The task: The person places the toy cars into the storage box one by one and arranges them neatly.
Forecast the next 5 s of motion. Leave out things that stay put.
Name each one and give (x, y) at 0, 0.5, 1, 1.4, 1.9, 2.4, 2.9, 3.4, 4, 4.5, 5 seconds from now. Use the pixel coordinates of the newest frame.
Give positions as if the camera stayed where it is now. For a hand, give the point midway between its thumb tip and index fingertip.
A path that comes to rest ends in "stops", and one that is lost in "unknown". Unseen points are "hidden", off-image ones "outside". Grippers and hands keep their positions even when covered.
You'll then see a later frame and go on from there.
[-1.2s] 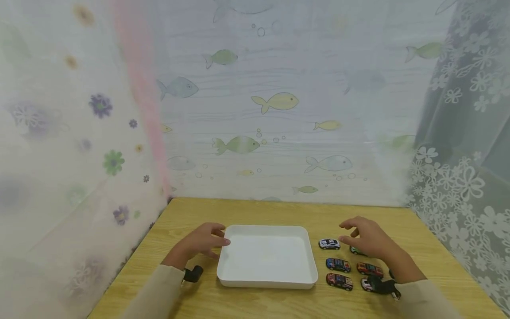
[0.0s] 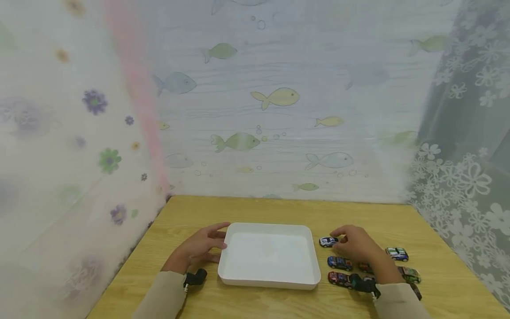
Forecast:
white and blue toy car: (329, 242) (329, 239) (316, 229) (301, 227) (283, 230) (273, 233) (261, 236) (252, 237) (244, 234) stops
right hand: (329, 242) (329, 240) (317, 230) (302, 229) (285, 232) (274, 234) (262, 238) (253, 239) (246, 236) stops

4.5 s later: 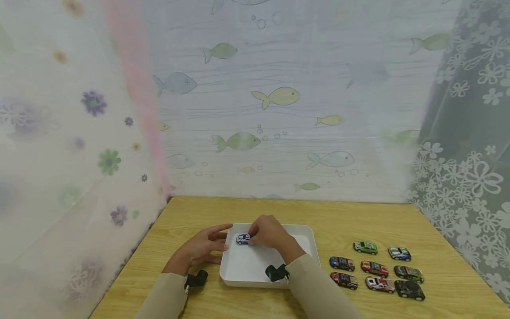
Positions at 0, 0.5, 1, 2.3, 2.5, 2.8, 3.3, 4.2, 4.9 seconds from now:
right hand: (246, 240) (246, 240) (250, 238) (296, 234) (305, 234) (319, 238) (337, 245) (344, 260) (345, 267)

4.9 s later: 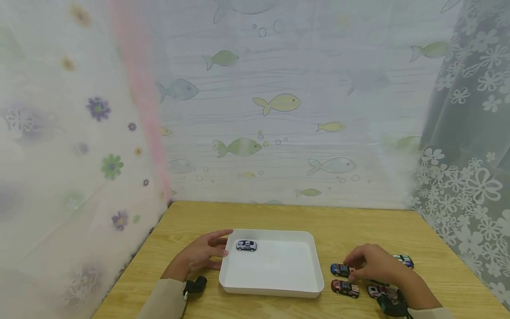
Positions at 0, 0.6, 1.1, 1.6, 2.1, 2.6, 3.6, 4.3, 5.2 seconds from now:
blue and orange toy car: (343, 270) (343, 271) (341, 266) (337, 256) (325, 248) (310, 243) (283, 239) (270, 249) (250, 256)
right hand: (344, 272) (344, 273) (342, 269) (336, 259) (325, 250) (311, 245) (284, 241) (270, 250) (251, 256)

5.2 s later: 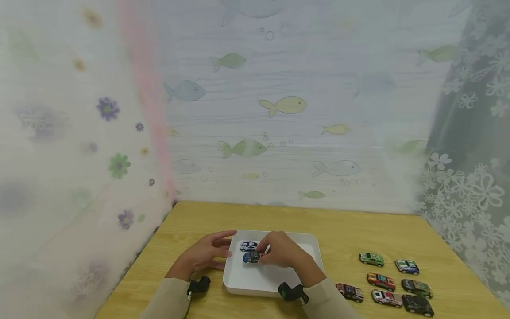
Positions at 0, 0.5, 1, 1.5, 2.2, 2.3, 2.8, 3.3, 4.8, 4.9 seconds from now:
right hand: (255, 257) (255, 259) (253, 261) (251, 261) (263, 255) (268, 255) (295, 251) (323, 254) (351, 291) (351, 292)

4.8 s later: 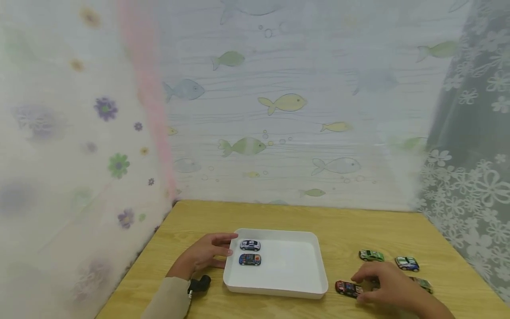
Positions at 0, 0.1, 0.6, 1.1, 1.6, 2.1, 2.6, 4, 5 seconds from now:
red and black toy car: (349, 289) (349, 289) (349, 290) (351, 286) (344, 273) (327, 263) (312, 253) (279, 237) (259, 253)
right hand: (352, 289) (352, 290) (351, 291) (353, 286) (347, 274) (330, 265) (315, 255) (282, 240) (261, 255)

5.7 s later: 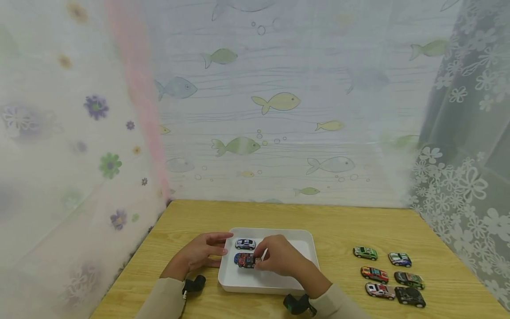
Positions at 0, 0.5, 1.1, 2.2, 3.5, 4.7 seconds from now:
red and black toy car: (249, 261) (249, 266) (249, 268) (245, 274) stops
right hand: (252, 264) (251, 267) (251, 269) (248, 274) (290, 250) (359, 241)

